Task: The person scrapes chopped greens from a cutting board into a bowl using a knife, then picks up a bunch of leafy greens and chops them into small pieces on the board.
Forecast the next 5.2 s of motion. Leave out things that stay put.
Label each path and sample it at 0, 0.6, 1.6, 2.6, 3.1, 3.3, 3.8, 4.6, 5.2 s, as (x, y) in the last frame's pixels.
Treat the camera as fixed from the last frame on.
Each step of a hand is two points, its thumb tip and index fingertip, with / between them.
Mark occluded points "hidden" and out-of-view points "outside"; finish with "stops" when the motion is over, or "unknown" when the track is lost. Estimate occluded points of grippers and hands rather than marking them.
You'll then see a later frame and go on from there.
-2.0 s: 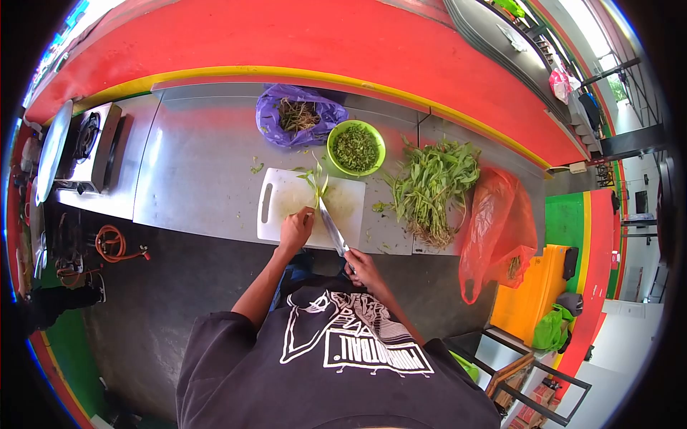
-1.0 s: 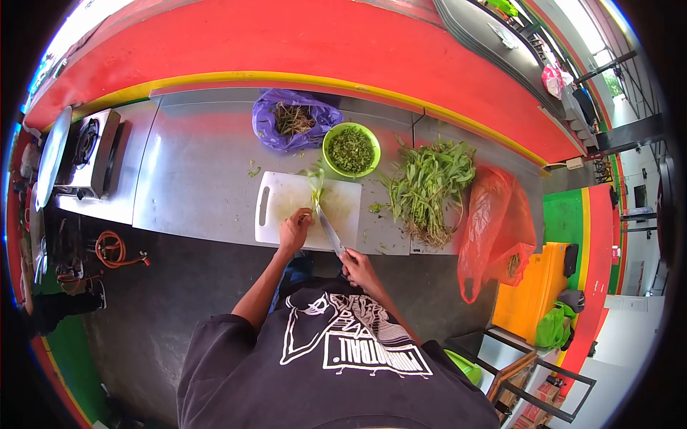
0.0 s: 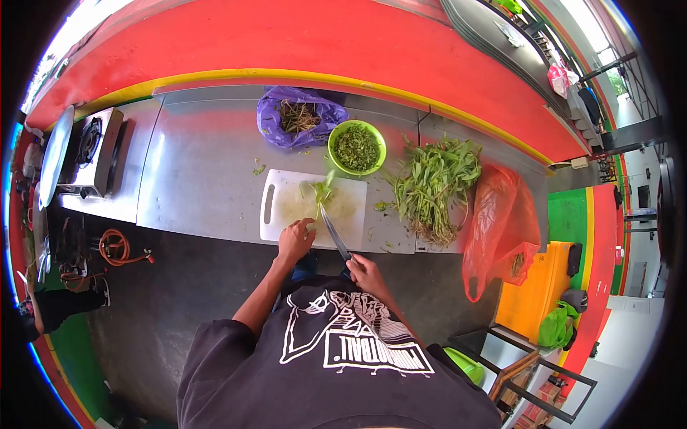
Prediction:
left hand: (314, 229)/(312, 221) (316, 224)/(315, 226) (317, 220)/(314, 223) (320, 222)/(318, 223) (317, 226)/(317, 225) (313, 230)/(313, 229) (308, 234)/(308, 235) stops

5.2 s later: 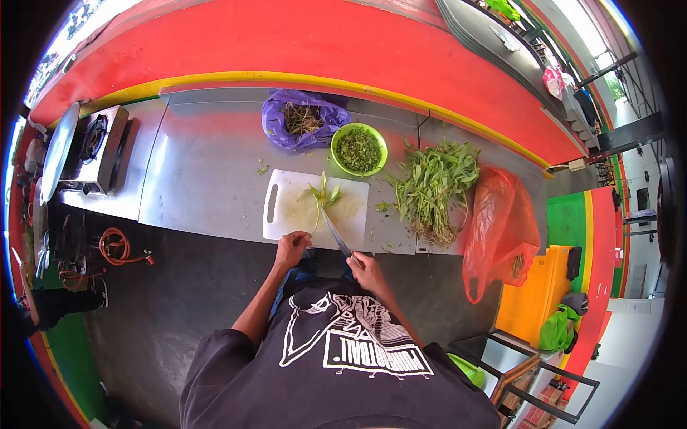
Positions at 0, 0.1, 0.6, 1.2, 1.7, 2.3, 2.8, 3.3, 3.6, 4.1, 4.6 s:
steel kitchen knife: (338, 238) (339, 238) (339, 237) (340, 237) (337, 233) (363, 226) (360, 226) (343, 219) (344, 219) (329, 214) (309, 221)
green vegetable stalk: (320, 206) (319, 207) (319, 209) (317, 210) (313, 212) (304, 206) (317, 201) (314, 194) (313, 192) (304, 199) (295, 210)
small bunch of green leaves: hidden hidden hidden hidden hidden (327, 198) (329, 192) (326, 192) (323, 194) (318, 193) (301, 192)
left hand: (307, 234)/(308, 234) (306, 234)/(306, 234) (305, 235)/(306, 235) (303, 235)/(304, 235) (297, 244)/(297, 243) (320, 211)/(324, 196) (328, 200)/(327, 196) (326, 192)/(322, 190) (324, 195)/(321, 184) (303, 196)/(304, 193) (293, 214)/(295, 206)
right hand: (349, 257)/(350, 249) (349, 259)/(352, 251) (348, 252)/(352, 243) (348, 250)/(351, 241) (347, 250)/(350, 241) (365, 251)/(368, 241) (361, 249)/(366, 241) (342, 239)/(348, 229) (340, 242)/(347, 233) (325, 240)/(331, 230) (308, 240)/(313, 229)

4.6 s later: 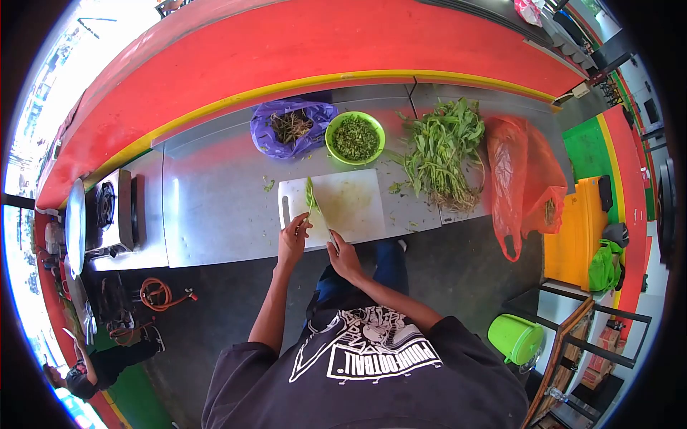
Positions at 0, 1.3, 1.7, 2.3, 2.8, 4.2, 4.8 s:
steel kitchen knife: (325, 222) (325, 230) (367, 239) (366, 236) (365, 231) (359, 222) (360, 223)
green vegetable stalk: (307, 217) (316, 244) (326, 227) (316, 227) (320, 231) (330, 237) (332, 236)
left hand: (306, 221)/(307, 212) (310, 257)/(311, 249) (329, 229)/(329, 225) (339, 225)/(348, 209) (337, 227)/(351, 207) (344, 222)/(347, 208) (345, 217)/(345, 208)
right hand: (329, 241)/(331, 229) (328, 246)/(331, 235) (366, 264)/(370, 252) (372, 263)/(376, 245) (376, 256)/(377, 238) (370, 245)/(368, 228) (375, 247)/(373, 230)

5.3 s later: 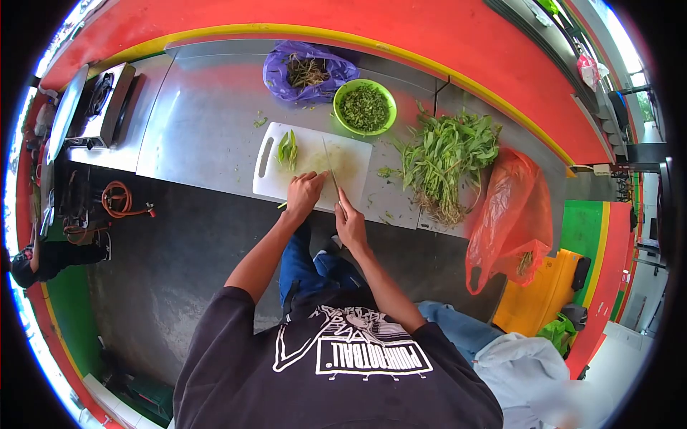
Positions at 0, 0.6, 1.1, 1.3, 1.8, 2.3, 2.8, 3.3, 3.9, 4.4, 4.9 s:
right hand: (337, 202)/(340, 185) (336, 202)/(339, 185) (337, 216)/(342, 198) (335, 216)/(339, 198) (334, 213)/(338, 196) (333, 203)/(337, 186) (330, 214)/(335, 196) (330, 210)/(335, 193) (334, 206)/(338, 189) unknown

